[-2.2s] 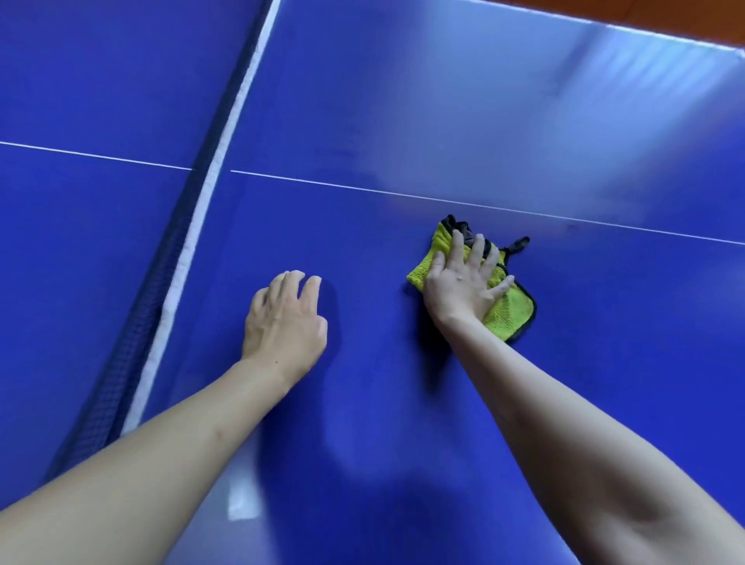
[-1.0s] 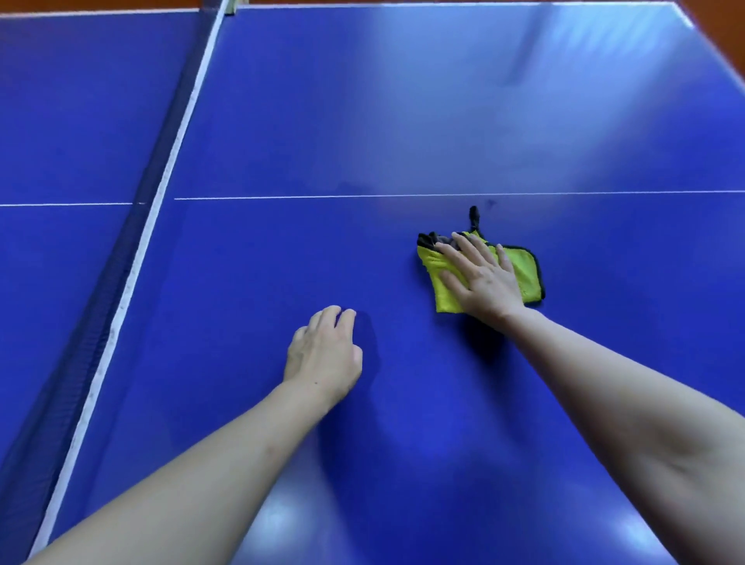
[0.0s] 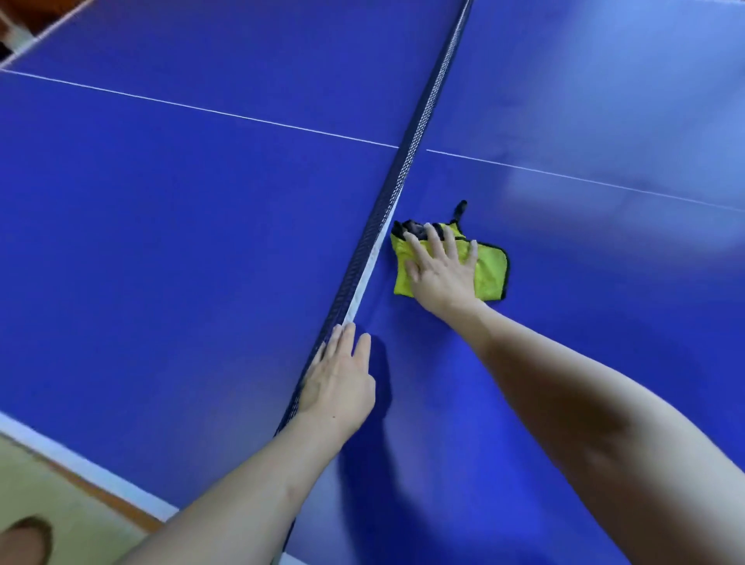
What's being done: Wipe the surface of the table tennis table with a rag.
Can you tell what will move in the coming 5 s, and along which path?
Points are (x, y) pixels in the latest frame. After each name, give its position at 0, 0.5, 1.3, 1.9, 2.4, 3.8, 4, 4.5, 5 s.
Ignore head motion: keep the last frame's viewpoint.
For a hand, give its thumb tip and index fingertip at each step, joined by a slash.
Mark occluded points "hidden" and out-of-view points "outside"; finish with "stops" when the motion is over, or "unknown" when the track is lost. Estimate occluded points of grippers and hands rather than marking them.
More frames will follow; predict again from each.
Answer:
yellow-green rag with black trim: (449, 264) (637, 327) (730, 420) (405, 332) (547, 388) (587, 539) (562, 451) (503, 426) (457, 533)
left hand: (361, 368)/(364, 328) (519, 381)/(514, 342) (532, 407)/(528, 366) (332, 441)/(335, 395) (441, 461)/(439, 412) outside outside outside outside
right hand: (410, 261)/(410, 238) (600, 328)/(582, 297) (695, 379)/(718, 354) (365, 340)/(358, 312) (518, 406)/(494, 373) (531, 535)/(521, 485) (504, 447)/(500, 406) (455, 431)/(444, 392) (416, 558)/(389, 518)

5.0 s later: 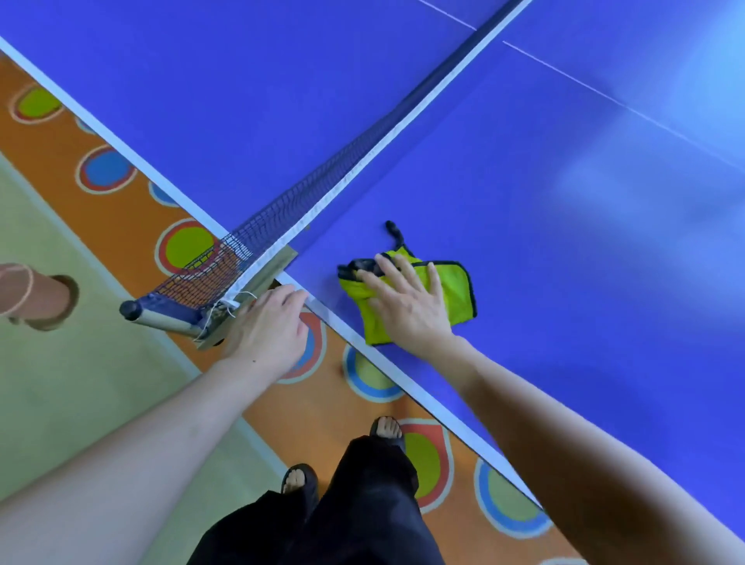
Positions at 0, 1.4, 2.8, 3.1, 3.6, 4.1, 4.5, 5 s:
yellow-green rag with black trim: (410, 296) (412, 175) (418, 220) (548, 287) (638, 394) (453, 258) (380, 234) (602, 396)
left hand: (296, 319)/(304, 295) (300, 261)/(301, 231) (312, 228)/(330, 202) (400, 268)/(418, 242) (465, 306)/(482, 282) (316, 244)/(332, 212) (274, 241)/(288, 209) (466, 341)/(477, 314)
right hand: (375, 299)/(365, 272) (382, 171)/(373, 151) (391, 216)/(390, 195) (521, 274)/(521, 251) (614, 357)/(640, 339) (422, 237)/(439, 216) (352, 235)/(345, 213) (568, 378)/(570, 346)

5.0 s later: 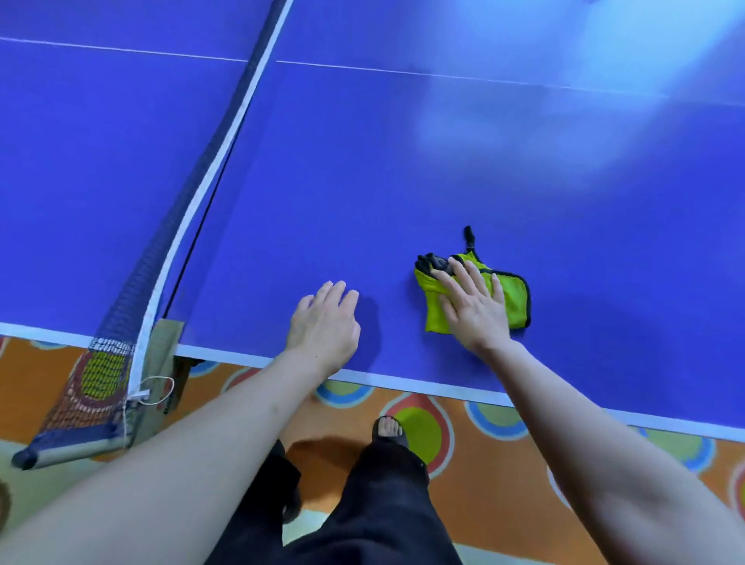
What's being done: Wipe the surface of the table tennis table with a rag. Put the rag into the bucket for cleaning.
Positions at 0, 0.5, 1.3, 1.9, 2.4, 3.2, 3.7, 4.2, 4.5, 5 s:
yellow-green rag with black trim: (474, 297) (392, 335) (215, 344) (508, 411) (440, 478) hidden hidden hidden hidden outside
left hand: (349, 315)/(350, 289) (259, 331)/(265, 304) (153, 362)/(157, 330) (361, 384)/(366, 351) (378, 399)/(372, 368) outside unknown
right hand: (445, 298)/(438, 274) (378, 312)/(393, 288) (233, 343)/(230, 315) (470, 377)/(475, 348) (447, 378)/(452, 360) outside outside outside outside outside

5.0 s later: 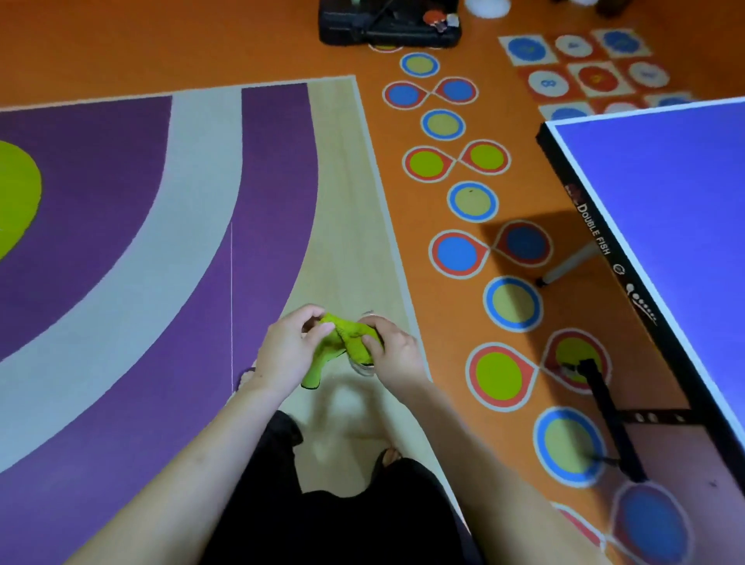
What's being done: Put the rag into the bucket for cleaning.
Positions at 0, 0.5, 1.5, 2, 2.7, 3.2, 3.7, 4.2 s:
yellow-green rag with black trim: (339, 341) (348, 259) (386, 323) (366, 327) (362, 335) (362, 335) (362, 335) (365, 318)
left hand: (330, 324)/(329, 318) (358, 269)/(361, 265) (403, 318)/(407, 318) (379, 318)/(385, 320) (369, 314)/(369, 316) (364, 312)/(368, 313) (376, 310)/(372, 314) (365, 304)/(373, 303)
right hand: (366, 335)/(359, 329) (382, 308)/(382, 302) (403, 344)/(409, 339) (387, 337)/(391, 339) (378, 359)/(382, 353) (371, 342)/(371, 338) (372, 319)/(372, 327) (370, 318)/(367, 325)

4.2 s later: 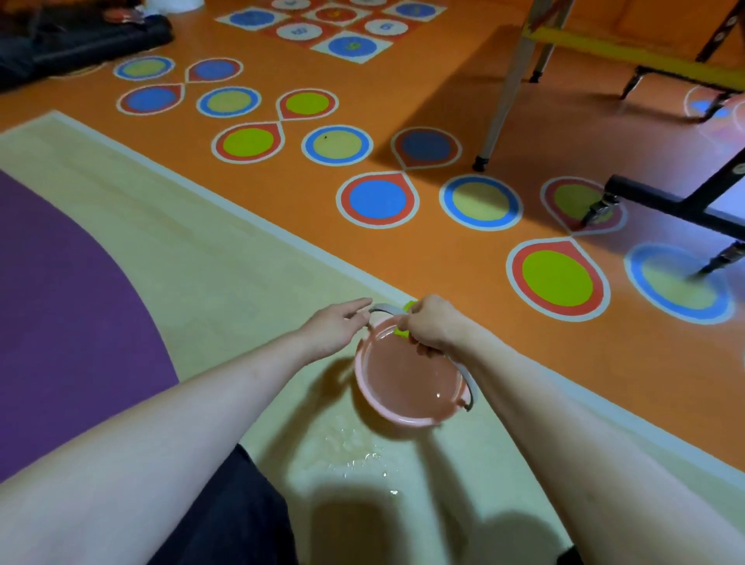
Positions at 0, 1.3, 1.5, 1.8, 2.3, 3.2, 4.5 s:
yellow-green rag with black trim: (407, 323) hidden hidden outside outside outside outside
pink bucket with grey handle: (411, 372) outside outside outside outside outside outside
right hand: (402, 321)/(410, 338) outside outside outside outside outside outside

